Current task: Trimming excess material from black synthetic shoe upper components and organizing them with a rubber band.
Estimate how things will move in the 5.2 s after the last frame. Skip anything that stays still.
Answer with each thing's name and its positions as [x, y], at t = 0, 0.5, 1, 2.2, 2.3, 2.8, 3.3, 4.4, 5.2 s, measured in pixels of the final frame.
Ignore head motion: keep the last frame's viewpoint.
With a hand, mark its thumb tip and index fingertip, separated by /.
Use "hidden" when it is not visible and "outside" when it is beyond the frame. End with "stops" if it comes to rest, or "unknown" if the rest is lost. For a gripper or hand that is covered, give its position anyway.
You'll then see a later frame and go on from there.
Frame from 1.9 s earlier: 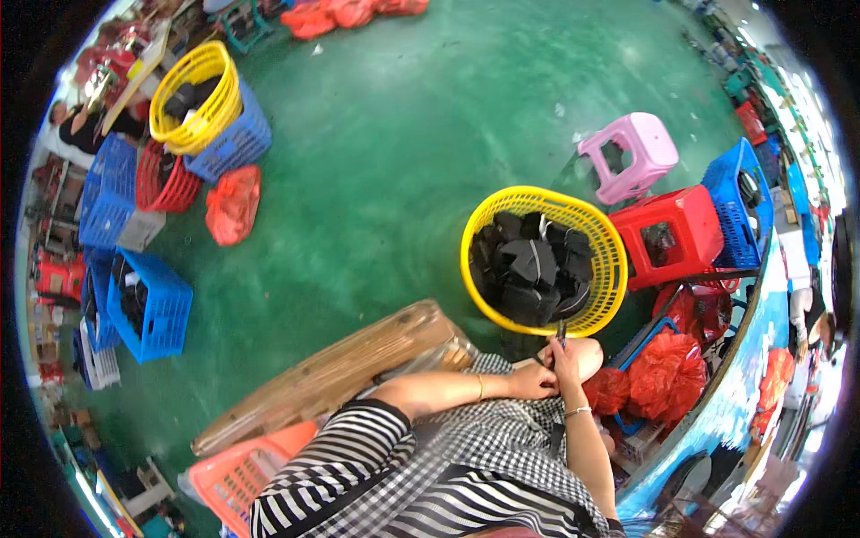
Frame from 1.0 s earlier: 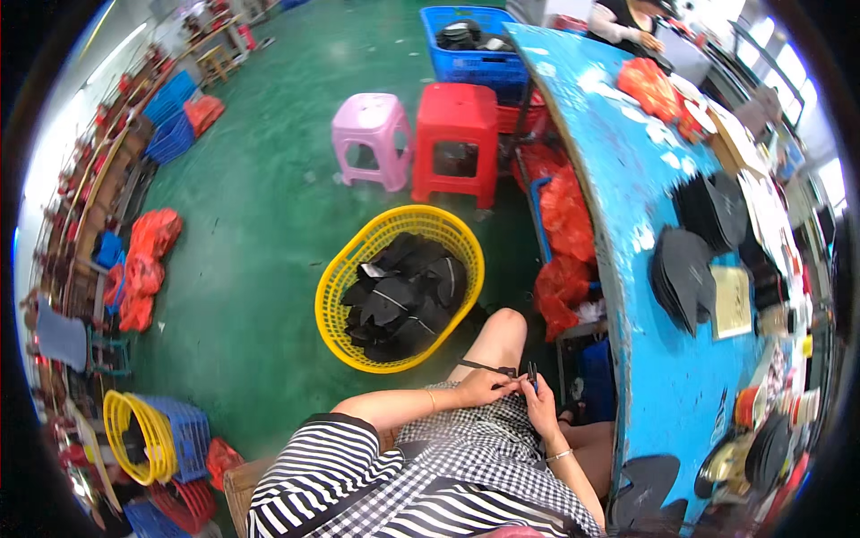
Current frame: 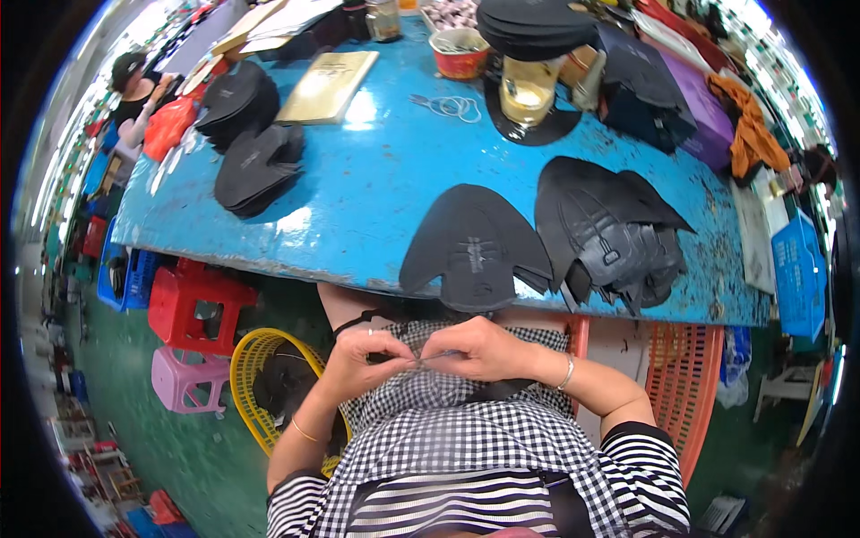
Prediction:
blue-handled thread snips: [450, 355] [516, 260] [520, 255] [495, 243] [496, 240] [456, 276] [443, 281] [598, 250] [490, 246]
black ribbon strip: [360, 323] [324, 245] [468, 271] [367, 264] [368, 264] [370, 237] [346, 204] [371, 215] [453, 239]
black shoe upper: [473, 246] [473, 246] [473, 246] [473, 246] [473, 246] [456, 240] [465, 241] [536, 201] [536, 201]
left hand: [410, 363]/[407, 356] [340, 213]/[335, 211] [463, 260]/[461, 254] [449, 242]/[451, 234] [450, 239]/[452, 232] [439, 183]/[439, 187] [394, 80]/[400, 84] [460, 265]/[457, 257] [447, 244]/[449, 236]
right hand: [433, 368]/[426, 358] [511, 267]/[514, 239] [517, 261]/[522, 244] [489, 254]/[494, 238] [489, 251]/[498, 237] [476, 282]/[469, 257] [460, 290]/[458, 261] [581, 254]/[580, 238] [486, 251]/[496, 239]

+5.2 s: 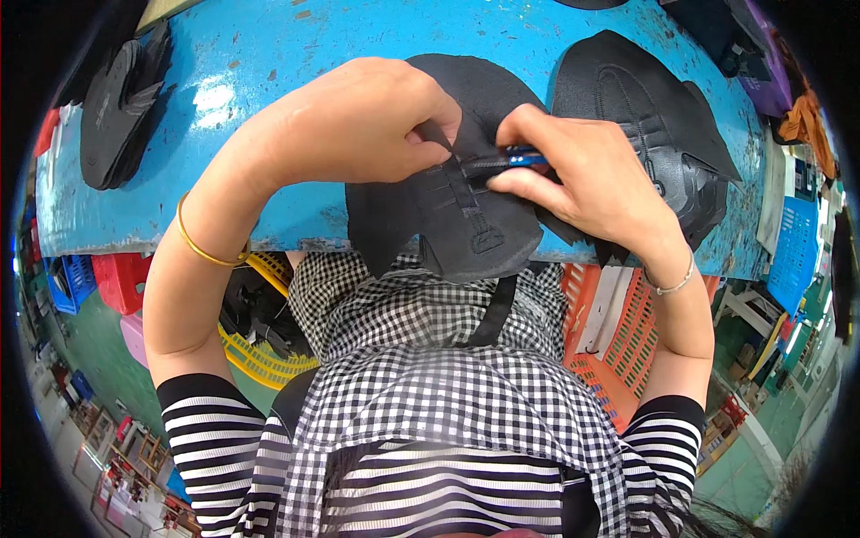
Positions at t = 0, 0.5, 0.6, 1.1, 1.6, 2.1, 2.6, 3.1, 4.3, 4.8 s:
blue-handled thread snips: [511, 160] [479, 208] [426, 224] [731, 188] [607, 226] [518, 220] [513, 176] [433, 226] [670, 230] [509, 231]
black ribbon strip: [441, 139] [243, 217] [252, 191] [245, 196] [278, 240] [311, 196] [309, 197] [276, 176] [310, 213] [321, 218]
black shoe upper: [460, 172] [460, 172] [443, 156] [651, 129] [641, 134] stops
black shoe upper: hidden hidden hidden [476, 183] [476, 183] [476, 183] [476, 183] [468, 160] [649, 165] [649, 165]
left hand: [430, 149]/[432, 133] [422, 116]/[419, 107] [418, 86]/[419, 79] [423, 114]/[419, 105] [472, 197]/[471, 182] [460, 156]/[455, 142] [458, 152]/[456, 142] outside/[413, 7] [463, 197]/[465, 184] [465, 166]/[455, 145]
right hand: [503, 169]/[520, 147] [489, 206]/[485, 177] [470, 225]/[457, 188] [681, 181]/[686, 161] [591, 230]/[596, 208] [532, 222]/[538, 212] [510, 186]/[534, 165] [476, 226]/[471, 183] [659, 223]/[660, 201] [528, 226]/[536, 221]

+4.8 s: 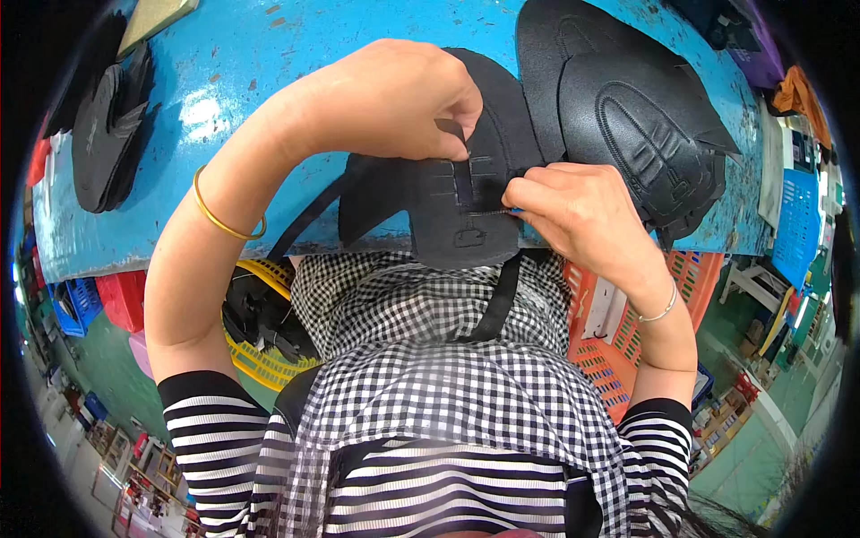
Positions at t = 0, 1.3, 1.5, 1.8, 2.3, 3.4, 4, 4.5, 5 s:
blue-handled thread snips: [503, 211] [406, 192] [591, 141] [758, 196] [526, 216] [495, 152] [433, 210] [578, 171] [677, 153]
black ribbon strip: [312, 213] [292, 206] [263, 203] [234, 199] [312, 200] [324, 198] [309, 207] [444, 293] hidden
black shoe upper: [461, 168] [459, 142] [538, 106] [635, 141] [635, 141] [635, 141] [635, 141] hidden hidden
black shoe upper: hidden hidden [460, 177] [460, 177] [460, 177] [460, 177] [447, 152] [560, 70] [611, 114]
left hand: [453, 149]/[441, 128] [286, 96]/[301, 81] [257, 106]/[267, 96] [336, 71]/[328, 64] [456, 184]/[455, 175] [443, 136]/[439, 121] [441, 106]/[434, 91] [495, 182]/[464, 146] [604, 266]/[632, 248]
right hand: [522, 205]/[529, 199] [454, 194]/[454, 173] [562, 146]/[563, 150] [747, 184]/[739, 161] [533, 226]/[537, 212] [485, 171]/[522, 157] [455, 222]/[452, 171] [625, 101]/[615, 96] [692, 165]/[690, 140]

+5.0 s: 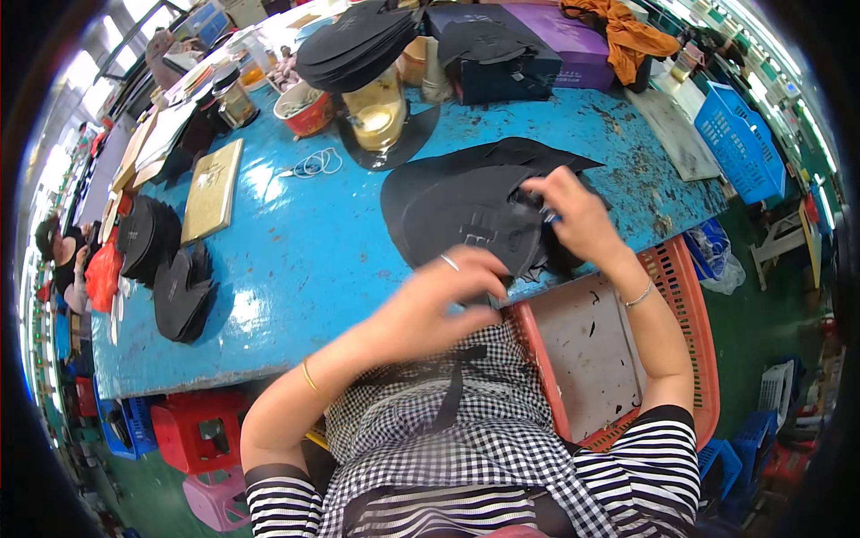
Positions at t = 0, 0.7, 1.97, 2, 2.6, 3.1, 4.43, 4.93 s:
blue-handled thread snips: [540, 208] [569, 175] [434, 240] [437, 238] [457, 237] [463, 234] [485, 224] [485, 224]
black shoe upper: [470, 222] [463, 263] [401, 330] [400, 330] [408, 339] [412, 352] hidden hidden
stack of black shoe uppers with ribbon: [497, 202] [479, 215] [382, 289] [382, 289] [385, 308] [397, 328] [357, 286] [338, 272]
left hand: [484, 321]/[494, 296] [430, 240]/[402, 180] [374, 312]/[353, 241] [372, 315]/[352, 249] [369, 350]/[352, 282] [384, 363]/[386, 303] [329, 350]/[327, 319] [323, 327]/[294, 293]
right hand: [560, 205]/[540, 190] [557, 179]/[566, 198] [428, 249]/[423, 254] [427, 249]/[420, 256] [441, 248]/[428, 258] [446, 237]/[436, 243] [415, 293]/[402, 276] [390, 301]/[390, 254]

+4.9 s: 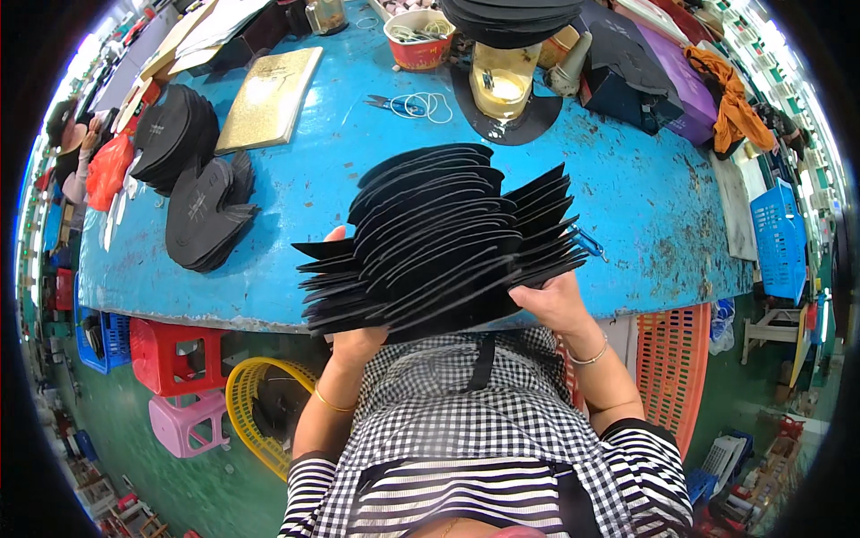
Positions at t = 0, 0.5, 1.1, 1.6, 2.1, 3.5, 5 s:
stack of black shoe uppers with ribbon: [437, 242] [430, 261] [435, 243] [435, 243] [435, 243] [435, 243] [425, 296]
white rubber band: [429, 108] [429, 108] [429, 108] [438, 111] [424, 102] [489, 191] [411, 292]
left hand: [394, 291]/[360, 242] [391, 299]/[358, 245] [356, 158]/[356, 135] [426, 129]/[426, 121] [411, 84]/[419, 75] [420, 193]/[455, 184] [401, 315]/[378, 246]
right hand: [496, 294]/[503, 243] [491, 291]/[496, 232] [539, 246]/[541, 255] [532, 249]/[535, 256] [531, 249]/[535, 256] [482, 236]/[481, 228] [481, 293]/[449, 287]

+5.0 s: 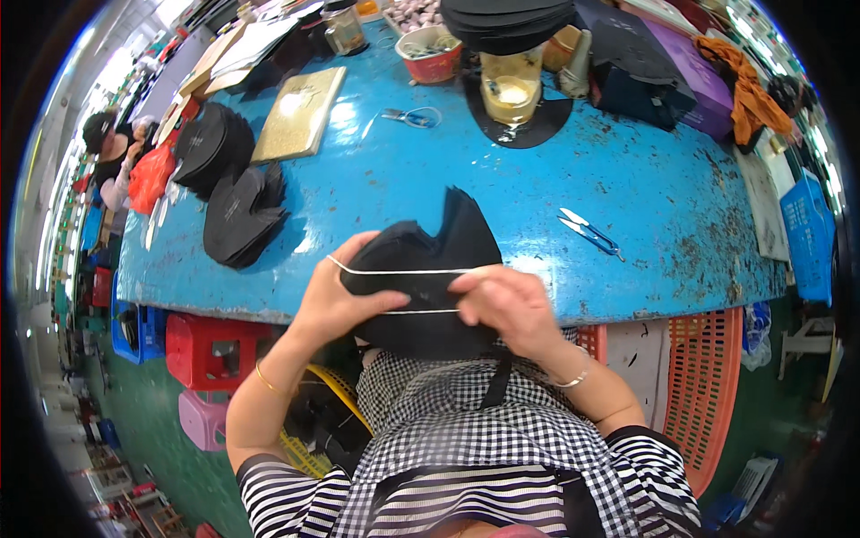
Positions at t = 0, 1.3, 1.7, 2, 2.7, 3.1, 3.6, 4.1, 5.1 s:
black ribbon strip: hidden [384, 347] [384, 347] [384, 347] [362, 388] [362, 392] [379, 416] [378, 364] hidden
stack of black shoe uppers with ribbon: [423, 282] [334, 415] [294, 428] [293, 404] [293, 404] [293, 404] [293, 404] [293, 404] hidden
white rubber band: [403, 273] [334, 401] [283, 424] [299, 391] [299, 391] [299, 391] [299, 391] [299, 391] hidden
left hand: [405, 304]/[389, 242] [332, 426]/[337, 414] [288, 444]/[293, 432] [337, 369]/[333, 358] [315, 395]/[321, 406] [278, 425]/[291, 439] [344, 402]/[333, 383] [358, 387]/[356, 391] [233, 239]/[232, 239]
right hand: [479, 282]/[450, 277] [410, 394]/[408, 380] [414, 386]/[410, 376] [425, 333]/[422, 318] [424, 370]/[420, 367] [429, 358]/[431, 359] [423, 407]/[415, 403] [356, 339]/[360, 339] [254, 183]/[270, 173]

